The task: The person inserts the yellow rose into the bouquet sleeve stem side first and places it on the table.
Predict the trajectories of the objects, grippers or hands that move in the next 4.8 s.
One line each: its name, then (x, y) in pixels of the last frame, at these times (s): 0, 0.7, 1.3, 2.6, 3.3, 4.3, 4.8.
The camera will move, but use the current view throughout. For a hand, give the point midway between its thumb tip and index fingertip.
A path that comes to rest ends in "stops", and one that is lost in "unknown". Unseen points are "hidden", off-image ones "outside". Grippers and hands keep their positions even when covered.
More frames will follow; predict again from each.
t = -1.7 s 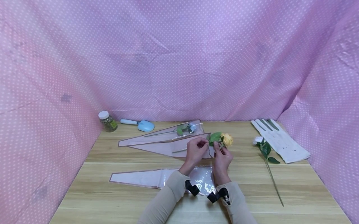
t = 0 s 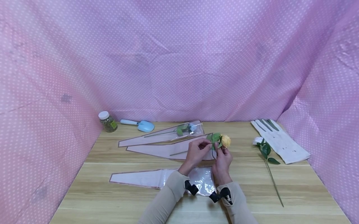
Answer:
yellow rose: (215, 140) (215, 140) (214, 140) (210, 142) (208, 144) (207, 145) (205, 146)
left hand: (211, 145) (204, 144) (202, 149) (198, 147) (200, 149) stops

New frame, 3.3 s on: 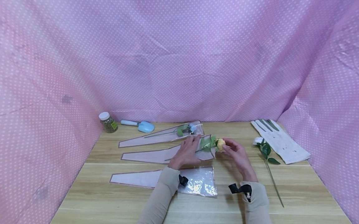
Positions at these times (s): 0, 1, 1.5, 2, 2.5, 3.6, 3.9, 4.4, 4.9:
yellow rose: (208, 144) (207, 145) (205, 146) (204, 147) (201, 147) (199, 148) (198, 148) stops
right hand: (223, 144) (221, 144) (219, 144) (217, 147) (213, 147) (210, 147) (205, 151) stops

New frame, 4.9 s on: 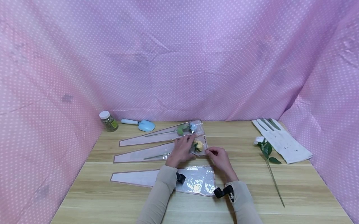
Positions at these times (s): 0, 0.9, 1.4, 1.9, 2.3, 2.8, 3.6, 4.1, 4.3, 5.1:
yellow rose: (196, 147) (194, 147) (195, 147) (193, 146) (193, 146) (193, 146) (193, 147) (188, 147) stops
left hand: (195, 146) (194, 148) (194, 148) (194, 148) (193, 148) (193, 148) (193, 148) (194, 145) (193, 150) (200, 175)
right hand: (205, 152) (207, 147) (206, 143) (207, 143) (207, 156) (208, 154) (209, 152) (213, 159) (213, 163) (210, 182)

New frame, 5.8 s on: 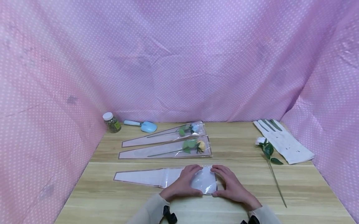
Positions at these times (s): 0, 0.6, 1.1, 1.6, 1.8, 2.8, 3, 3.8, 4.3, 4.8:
left hand: (202, 182) (202, 183) (203, 184) (205, 188) (205, 182) (198, 176) (199, 177) (205, 179) stops
right hand: (210, 183) (212, 175) (213, 170) (215, 165) (214, 163) (207, 165) (207, 166) (206, 169) (206, 169) (210, 170)

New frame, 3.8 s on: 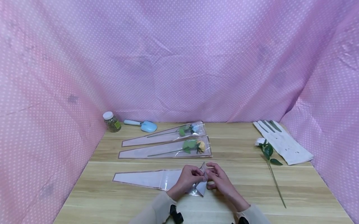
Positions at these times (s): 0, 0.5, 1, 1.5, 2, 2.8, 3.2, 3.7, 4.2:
right hand: (206, 169) (206, 169) (209, 170) (212, 171) stops

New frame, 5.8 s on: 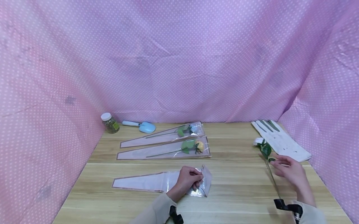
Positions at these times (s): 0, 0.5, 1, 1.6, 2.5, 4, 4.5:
white rose: (266, 159) (266, 159) (266, 159) (266, 159) (263, 158) (269, 169) (265, 170)
right hand: (273, 162) (276, 170) (270, 171) (269, 170) (261, 167) (258, 170) (253, 171)

